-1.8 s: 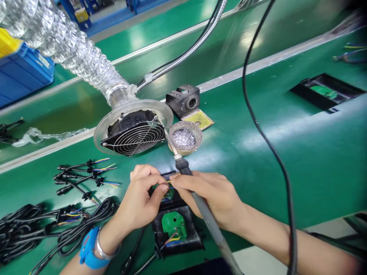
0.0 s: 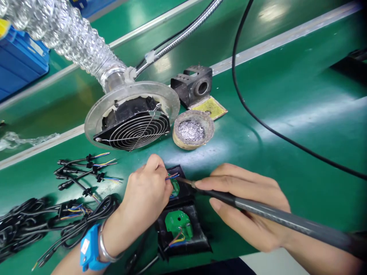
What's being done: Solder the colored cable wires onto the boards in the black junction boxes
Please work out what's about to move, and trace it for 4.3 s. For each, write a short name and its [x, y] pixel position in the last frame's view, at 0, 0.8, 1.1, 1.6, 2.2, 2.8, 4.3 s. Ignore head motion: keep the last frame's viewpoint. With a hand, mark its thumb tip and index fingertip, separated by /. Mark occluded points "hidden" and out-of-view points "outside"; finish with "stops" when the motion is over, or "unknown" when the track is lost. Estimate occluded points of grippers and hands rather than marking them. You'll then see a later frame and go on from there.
soldering iron: [258, 209] [283, 218] [235, 218] [216, 218] [211, 216] [207, 215] [261, 223]
left hand: [163, 177]/[162, 181] [163, 177]/[163, 180] [163, 177]/[163, 180] [172, 184]/[170, 187] [171, 187]/[172, 190] [171, 183]/[174, 184] [166, 179]/[170, 183]
right hand: [216, 198]/[198, 187] [245, 202]/[229, 184] [205, 199]/[202, 195] [192, 197]/[188, 192] [188, 186]/[183, 180] [186, 186]/[186, 176] [218, 204]/[206, 195]

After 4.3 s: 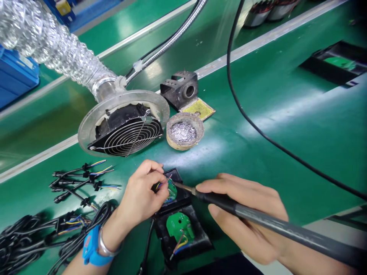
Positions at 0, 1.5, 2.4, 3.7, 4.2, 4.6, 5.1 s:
soldering iron: [252, 215] [260, 236] [251, 240] hidden [196, 190] [194, 226] [228, 240]
black junction box with green board: [171, 191] [171, 191] [171, 191] [171, 192] [167, 183] [156, 190] [160, 181]
bundled black power cable: [89, 228] [88, 227] [90, 227] [82, 242] stops
bundled black power cable: hidden hidden hidden hidden outside [4, 272] [48, 254]
left hand: [164, 182]/[168, 186] [164, 185]/[170, 181] [163, 186]/[171, 186] [162, 195]/[166, 194] [45, 237]/[52, 235] unknown
right hand: [214, 202]/[201, 193] [225, 214]/[217, 199] [217, 217]/[204, 207] unknown

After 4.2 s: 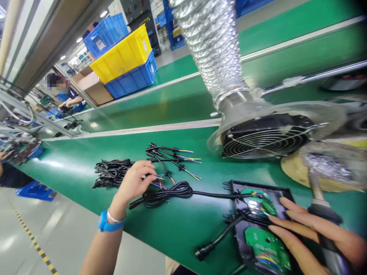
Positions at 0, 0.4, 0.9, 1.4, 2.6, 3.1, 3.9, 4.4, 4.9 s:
soldering iron: [328, 237] [339, 267] outside outside hidden hidden outside outside hidden
black junction box with green board: [261, 203] [268, 199] [287, 193] stops
bundled black power cable: [123, 172] [146, 173] [199, 177] [193, 179] [179, 175] [180, 174] [185, 175] [188, 173] [184, 172]
right hand: [271, 216]/[272, 217] [292, 227]/[295, 214] [341, 238]/outside [334, 245]/outside outside outside [337, 270]/[346, 260] [317, 255]/[313, 247] unknown

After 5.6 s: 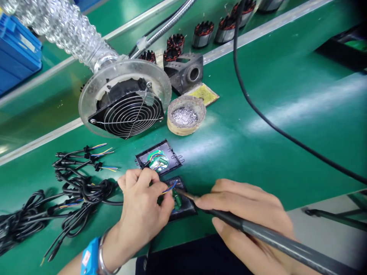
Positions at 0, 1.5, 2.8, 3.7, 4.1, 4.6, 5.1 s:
soldering iron: [252, 230] [221, 229] hidden [260, 258] hidden [213, 238] [237, 258]
left hand: [168, 187]/[168, 192] [172, 202]/[179, 198] [167, 189]/[170, 195] [167, 188]/[169, 194] [167, 189]/[168, 194] [168, 192]/[171, 192] [168, 191]/[172, 196]
right hand: [219, 212]/[198, 210] [190, 207]/[186, 196] [235, 216]/[225, 194] [221, 226]/[202, 217] [243, 222]/[227, 204] [187, 197]/[179, 190] [203, 208]/[188, 201]

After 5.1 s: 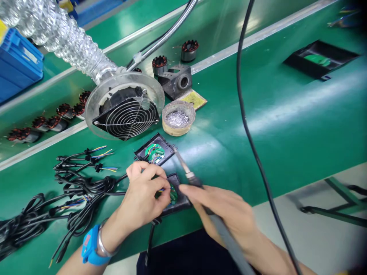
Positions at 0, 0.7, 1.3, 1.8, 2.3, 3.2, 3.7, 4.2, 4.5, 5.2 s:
soldering iron: [218, 223] [232, 241] [218, 245] [223, 249] [273, 197] [222, 115] [206, 90] stops
black junction box with green board: [172, 195] [172, 195] [172, 195] [172, 195] [172, 195] [172, 195] [172, 203] [153, 203] [157, 201] [158, 200]
bundled black power cable: [79, 185] [80, 185] [83, 182] [84, 182] [73, 185] [49, 204] [63, 204] [316, 166] [288, 192] [259, 181]
left hand: [165, 187]/[169, 192] [165, 186]/[168, 191] [166, 185]/[168, 191] [166, 185]/[168, 191] [164, 186]/[167, 190] [111, 207]/[114, 196] [163, 258]/[154, 237] [137, 239]/[143, 209] [166, 220]/[163, 190] [168, 217]/[170, 200]
right hand: [196, 199]/[183, 191] [217, 223]/[199, 215] [209, 229]/[194, 218] [218, 234]/[203, 225] [225, 173]/[226, 155] unknown

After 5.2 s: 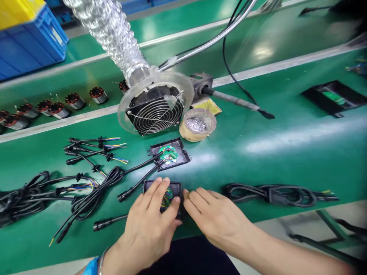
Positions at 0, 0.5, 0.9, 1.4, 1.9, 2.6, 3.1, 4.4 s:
black junction box with green board: [170, 154] [170, 154] [170, 154] [170, 154] [170, 154] [170, 154] [168, 171] [168, 174]
black junction box with green board: [163, 199] [162, 199] [162, 198] [161, 199] [165, 196] [160, 214] stops
bundled black power cable: [97, 194] [97, 194] [97, 194] [97, 194] [97, 194] [66, 194] [324, 158] [261, 167]
left hand: [174, 216]/[179, 199] [146, 221]/[145, 203] [140, 205]/[146, 199] [138, 205]/[143, 198] [173, 218]/[178, 195] [158, 234]/[170, 210] [174, 181]/[167, 155] [171, 184]/[178, 169]
right hand: [193, 205]/[184, 204] [178, 209]/[167, 204] [155, 203]/[152, 204] [156, 201]/[155, 205] [167, 184]/[162, 186] [75, 194]/[88, 181] [323, 158]/[298, 173] [193, 169]/[187, 176]

